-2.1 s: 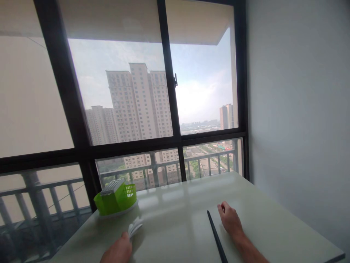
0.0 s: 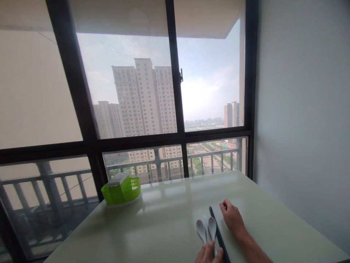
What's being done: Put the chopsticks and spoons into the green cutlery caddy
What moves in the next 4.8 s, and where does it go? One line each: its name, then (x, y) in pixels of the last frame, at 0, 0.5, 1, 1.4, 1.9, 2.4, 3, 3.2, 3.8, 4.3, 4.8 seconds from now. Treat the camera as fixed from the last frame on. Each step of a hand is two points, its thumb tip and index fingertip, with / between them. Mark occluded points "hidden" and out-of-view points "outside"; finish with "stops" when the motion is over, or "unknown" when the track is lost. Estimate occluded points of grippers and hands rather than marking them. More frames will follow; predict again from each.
green cutlery caddy: (122, 191) (122, 191) (149, 188) (168, 185) (195, 185) (198, 184) stops
right hand: (221, 203)/(222, 209) (221, 203)/(222, 210) (220, 202)/(221, 208) (220, 203)/(221, 209) (220, 203)/(222, 209) (220, 203)/(221, 209) (220, 203)/(221, 209) (220, 203)/(221, 210) (223, 226)/(224, 230) (222, 229)/(222, 229) (223, 224)/(223, 227)

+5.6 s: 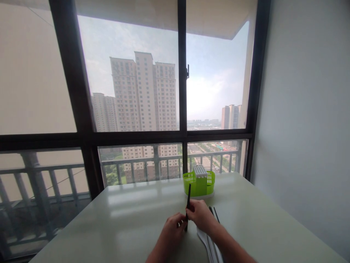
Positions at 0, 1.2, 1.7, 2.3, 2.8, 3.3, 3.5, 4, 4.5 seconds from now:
pair of black chopsticks: (188, 207) (190, 175) stops
pair of black chopsticks: (220, 233) (220, 233) (220, 233) (220, 233) (221, 235) (225, 233) (224, 232) (227, 210) (186, 206)
left hand: (185, 222)/(189, 224) (182, 219)/(184, 214) (182, 220)/(184, 214) (182, 218)/(184, 213) (181, 216)/(183, 217) (182, 216)/(184, 219) (182, 216)/(184, 219) (183, 216)/(185, 218) (186, 221)/(189, 216)
right hand: (189, 211)/(186, 213) (190, 161)/(190, 162) (189, 165)/(190, 166) (201, 161)/(202, 164) (214, 218)/(216, 218) (217, 220)/(212, 215) (218, 219)/(213, 215) (218, 192)/(218, 191) (185, 198)/(187, 199)

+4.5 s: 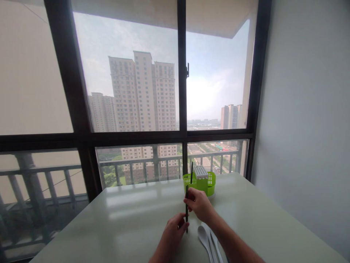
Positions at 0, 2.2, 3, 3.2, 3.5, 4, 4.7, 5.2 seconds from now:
pair of black chopsticks: (187, 209) (192, 175) stops
pair of black chopsticks: (221, 236) (221, 236) (230, 234) (233, 229) (209, 196) (190, 212) (196, 161) (191, 175)
left hand: (187, 224)/(189, 219) (185, 222)/(187, 222) (183, 218)/(185, 221) (183, 217)/(185, 221) (187, 220)/(188, 216) (190, 230)/(191, 233) (185, 220)/(187, 216) (186, 222)/(188, 219)
right hand: (186, 200)/(188, 201) (194, 160)/(193, 163) (221, 218)/(220, 216) (222, 209)/(220, 208) (206, 185)/(207, 189) (190, 199)/(191, 203) (200, 148)/(201, 151) (187, 163)/(188, 166)

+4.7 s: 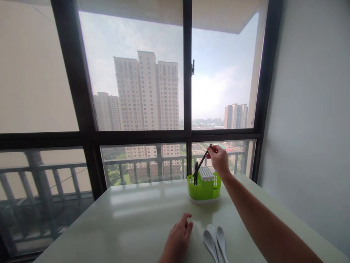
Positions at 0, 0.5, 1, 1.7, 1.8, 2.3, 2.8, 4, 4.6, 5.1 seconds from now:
pair of black chopsticks: (202, 161) (196, 175) (196, 176) (196, 176) (196, 176) (196, 176) hidden hidden hidden hidden
white soup spoon: (222, 243) (222, 243) (222, 243) (222, 243) (222, 243) (225, 232) (202, 174) (196, 183) stops
white soup spoon: (211, 245) (211, 245) (211, 245) (211, 245) (211, 245) (211, 245) (211, 245) (211, 245) (207, 220) (194, 178)
left hand: (190, 223)/(192, 218) (191, 224)/(193, 222) (191, 225)/(193, 223) (190, 224)/(192, 223) (190, 223)/(192, 223) (189, 222)/(191, 226) stops
right hand: (206, 148)/(206, 151) (191, 164)/(192, 167) (195, 163)/(194, 164) (216, 211)/(213, 209) (223, 228)/(218, 222) (223, 213)/(222, 212) (205, 168)/(203, 168) (207, 230)/(206, 224) (204, 204)/(202, 204) (198, 175)/(195, 176)

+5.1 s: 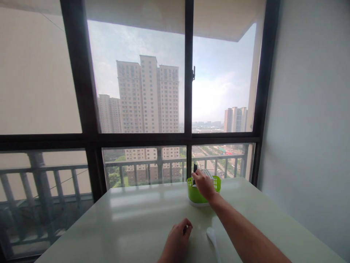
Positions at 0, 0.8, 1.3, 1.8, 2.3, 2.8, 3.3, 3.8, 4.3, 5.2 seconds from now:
green cutlery caddy: (204, 189) (204, 189) (204, 189) (204, 189) (204, 189) (204, 189) (204, 189) (204, 190) (224, 184) (243, 180)
white soup spoon: (214, 242) (214, 242) (216, 243) (192, 176) (193, 184) (195, 183) (195, 183) (195, 183) hidden hidden
right hand: (198, 177)/(195, 178) (210, 207)/(208, 209) (210, 226)/(206, 225) (196, 172)/(191, 171) (196, 185)/(194, 185) (213, 181)/(207, 182) (213, 223)/(209, 227) (201, 178)/(211, 168) (223, 174)/(233, 167) (226, 187)/(224, 187)

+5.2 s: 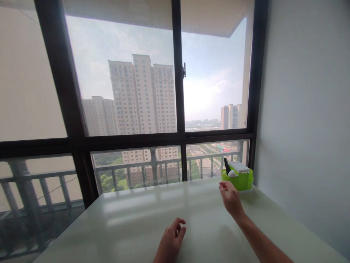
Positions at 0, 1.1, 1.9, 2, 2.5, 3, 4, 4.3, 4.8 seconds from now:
left hand: (185, 227)/(186, 226) (190, 233)/(191, 220) (190, 232)/(191, 220) (190, 231)/(191, 220) (190, 231)/(192, 220) (190, 231)/(191, 220) (190, 231)/(192, 219) (190, 231)/(191, 220) (184, 225)/(187, 217)
right hand: (221, 187)/(219, 186) (182, 245)/(179, 237) (183, 243)/(180, 234) (183, 243)/(179, 234) (182, 243)/(180, 234) (182, 243)/(180, 234) (182, 243)/(180, 234) (182, 243)/(180, 234) (189, 227)/(187, 222)

